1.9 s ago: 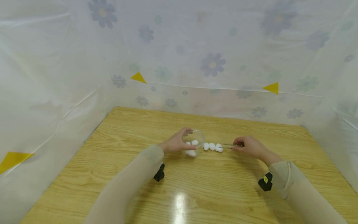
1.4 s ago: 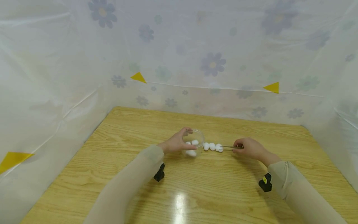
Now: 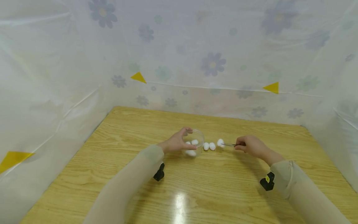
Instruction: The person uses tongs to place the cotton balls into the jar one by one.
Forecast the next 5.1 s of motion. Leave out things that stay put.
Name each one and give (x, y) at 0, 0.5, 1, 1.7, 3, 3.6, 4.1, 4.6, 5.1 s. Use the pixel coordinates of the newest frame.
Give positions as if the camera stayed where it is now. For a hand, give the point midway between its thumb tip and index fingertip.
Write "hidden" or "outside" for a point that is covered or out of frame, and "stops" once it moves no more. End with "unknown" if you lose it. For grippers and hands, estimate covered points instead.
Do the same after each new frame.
metal tweezers: (233, 145) (233, 144) (232, 142) (229, 139) (214, 137) (210, 138) (209, 138) (211, 137) (218, 137)
white cotton ball: (220, 143) (220, 142) (220, 140) (215, 137) (200, 135) (197, 136) (196, 137) (198, 150) (198, 150)
right hand: (238, 149) (238, 148) (238, 146) (233, 144) (218, 141) (215, 142) (214, 143) (215, 141) (221, 141)

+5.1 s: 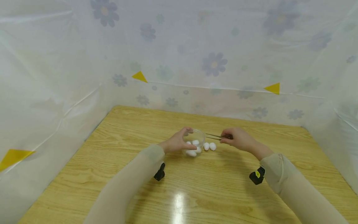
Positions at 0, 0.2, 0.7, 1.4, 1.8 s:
metal tweezers: (219, 137) (221, 139) (226, 142) (225, 147) (223, 147)
right hand: (222, 142) (224, 143) (229, 145) (229, 150) (228, 151)

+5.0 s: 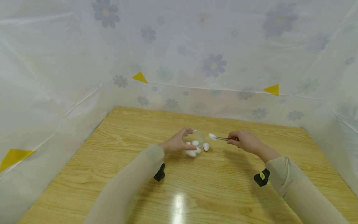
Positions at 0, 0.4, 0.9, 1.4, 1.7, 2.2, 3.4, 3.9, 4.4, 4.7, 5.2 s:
metal tweezers: (225, 139) (224, 137) (219, 135) (211, 136) (207, 137) (205, 137) (203, 138) (204, 136) (211, 136) (215, 137) (219, 140)
white cotton ball: (212, 136) (211, 134) (205, 132) (198, 134) (194, 136) (191, 137) (189, 138) hidden hidden hidden hidden
right hand: (230, 144) (228, 142) (223, 139) (215, 140) (211, 141) (208, 142) (207, 142) (208, 140) (215, 140) (218, 142) (223, 144)

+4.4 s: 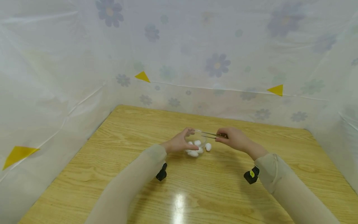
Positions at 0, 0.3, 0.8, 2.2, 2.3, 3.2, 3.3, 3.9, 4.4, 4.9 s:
metal tweezers: (214, 136) (218, 137) (222, 140) (219, 149) (219, 149) (222, 147) (222, 146) (225, 144) (227, 143) (227, 140)
white cotton ball: (208, 147) (208, 147) (208, 147) (208, 147) (208, 147) (209, 145) (210, 144) (212, 142) (213, 140) (213, 137)
right hand: (217, 140) (221, 142) (225, 144) (224, 153) (225, 153) (226, 152) (227, 151) (230, 149) (232, 147) (232, 145)

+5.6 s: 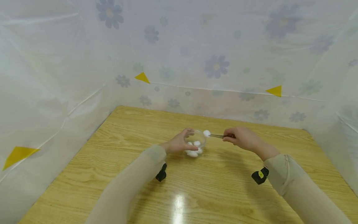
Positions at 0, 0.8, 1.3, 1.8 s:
metal tweezers: (222, 136) (211, 135) stops
white cotton ball: (207, 133) (196, 132) (194, 134) hidden
right hand: (225, 141) (214, 140) stops

